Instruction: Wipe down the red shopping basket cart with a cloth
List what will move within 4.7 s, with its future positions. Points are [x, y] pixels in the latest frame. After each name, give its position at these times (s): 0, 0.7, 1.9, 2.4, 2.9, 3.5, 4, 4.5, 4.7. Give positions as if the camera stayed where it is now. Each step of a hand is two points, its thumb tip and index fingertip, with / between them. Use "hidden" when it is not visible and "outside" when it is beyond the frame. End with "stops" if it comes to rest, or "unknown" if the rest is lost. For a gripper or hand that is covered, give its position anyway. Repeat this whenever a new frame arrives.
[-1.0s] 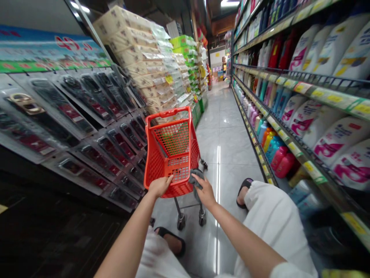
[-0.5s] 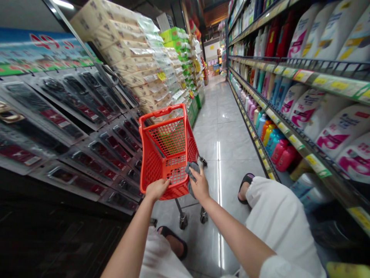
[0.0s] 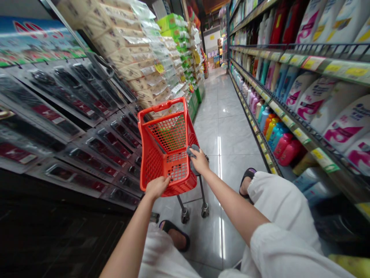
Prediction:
gray cloth: [193, 154] [196, 158] [205, 177] [209, 177] [211, 158] [201, 161] [204, 160] [214, 157] [210, 170]
right hand: [192, 157]/[188, 149] [194, 158]/[192, 150] [203, 175]/[203, 166] [206, 174]/[204, 168] [209, 161]/[210, 149] [200, 167]/[197, 159] [202, 167]/[200, 159] [213, 149]/[211, 143] [208, 169]/[208, 159]

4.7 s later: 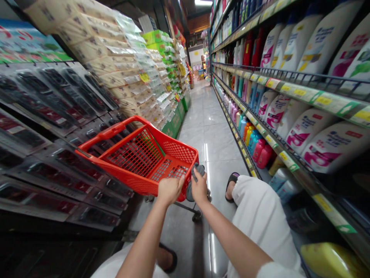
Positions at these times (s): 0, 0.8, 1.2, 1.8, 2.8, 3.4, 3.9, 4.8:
red shopping cart: [148, 161] [148, 160] [148, 158] [146, 157] [141, 162] [135, 169] [134, 171] [130, 171]
gray cloth: [195, 178] [201, 177] [200, 174] [199, 173] [198, 161] [200, 164] [201, 167] [203, 174]
left hand: [184, 176]/[177, 188] [181, 178]/[174, 190] [181, 178]/[174, 191] [183, 176]/[176, 188] [187, 175]/[181, 185] [192, 173]/[187, 184] [193, 174]/[188, 185] [189, 170]/[189, 172]
right hand: [193, 177]/[193, 168] [200, 173]/[200, 163] [199, 169]/[194, 163] [198, 169]/[195, 164] [197, 157]/[197, 153] [197, 165]/[198, 155] unknown

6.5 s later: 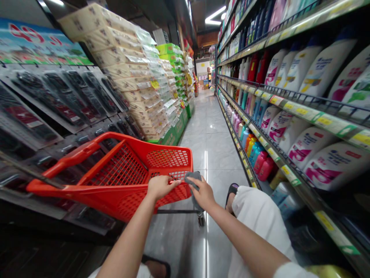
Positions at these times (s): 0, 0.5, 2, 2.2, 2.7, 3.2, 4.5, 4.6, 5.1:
red shopping cart: [126, 179] [132, 173] [137, 169] [138, 169] [138, 169] [136, 171] [131, 177] stops
gray cloth: [194, 184] [202, 166] [198, 166] [198, 180] [199, 190] hidden [195, 180] [194, 177] [198, 174]
left hand: [181, 180]/[170, 189] [180, 182]/[168, 192] [182, 178]/[172, 187] [182, 178]/[172, 186] [185, 172]/[174, 181] [187, 166]/[176, 176] [188, 160]/[180, 169] stops
right hand: [191, 185]/[186, 178] [199, 158]/[197, 155] [196, 167]/[194, 156] [196, 175]/[192, 169] [195, 182]/[192, 174] unknown

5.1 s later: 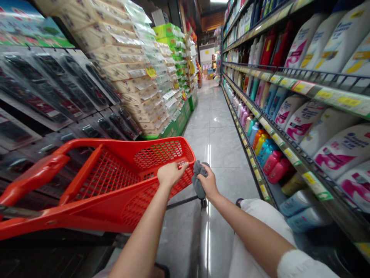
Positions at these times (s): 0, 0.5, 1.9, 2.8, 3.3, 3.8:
red shopping cart: [116, 188] [115, 189] [117, 192] [110, 198] [109, 206] [106, 208]
gray cloth: [199, 179] [192, 169] [204, 159] [190, 160] [176, 172] [199, 171]
left hand: [187, 162]/[178, 173] [182, 160]/[177, 173] [186, 157]/[184, 167] [157, 181]/[154, 186] [161, 182]/[160, 187] [164, 181]/[162, 189]
right hand: [198, 175]/[198, 164] [196, 178]/[187, 167] [204, 167]/[198, 155] [193, 168]/[186, 160] [180, 183]/[170, 171] [199, 164]/[200, 155]

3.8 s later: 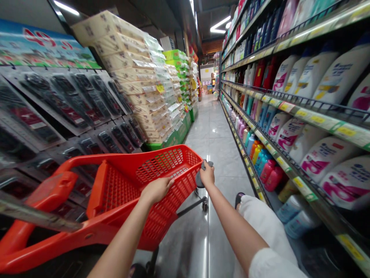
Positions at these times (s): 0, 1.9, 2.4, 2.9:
red shopping cart: [125, 201] [133, 197] stops
gray cloth: [202, 175] [200, 169] [201, 164] [191, 178]
left hand: [174, 181]/[170, 188] [183, 173]/[183, 181] [183, 173]/[182, 180] [183, 169]/[182, 179]
right hand: [202, 168]/[204, 161] [198, 170]/[205, 158] [201, 163]/[206, 156] [193, 170]/[198, 164]

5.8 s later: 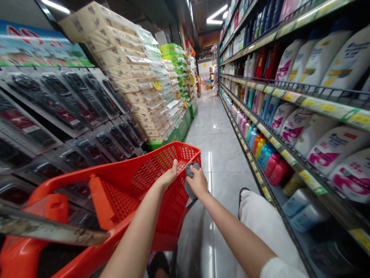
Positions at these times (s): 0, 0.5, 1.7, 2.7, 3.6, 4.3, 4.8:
red shopping cart: [128, 205] [127, 206] [134, 198] [128, 204] [125, 207] stops
gray cloth: [191, 178] hidden [192, 193] hidden [181, 191] [178, 169] [187, 159]
left hand: [177, 160]/[184, 171] [156, 197]/[153, 201] [154, 198]/[153, 204] [157, 194]/[155, 199] [157, 194]/[154, 199] [157, 197]/[155, 200] [156, 197]/[154, 201]

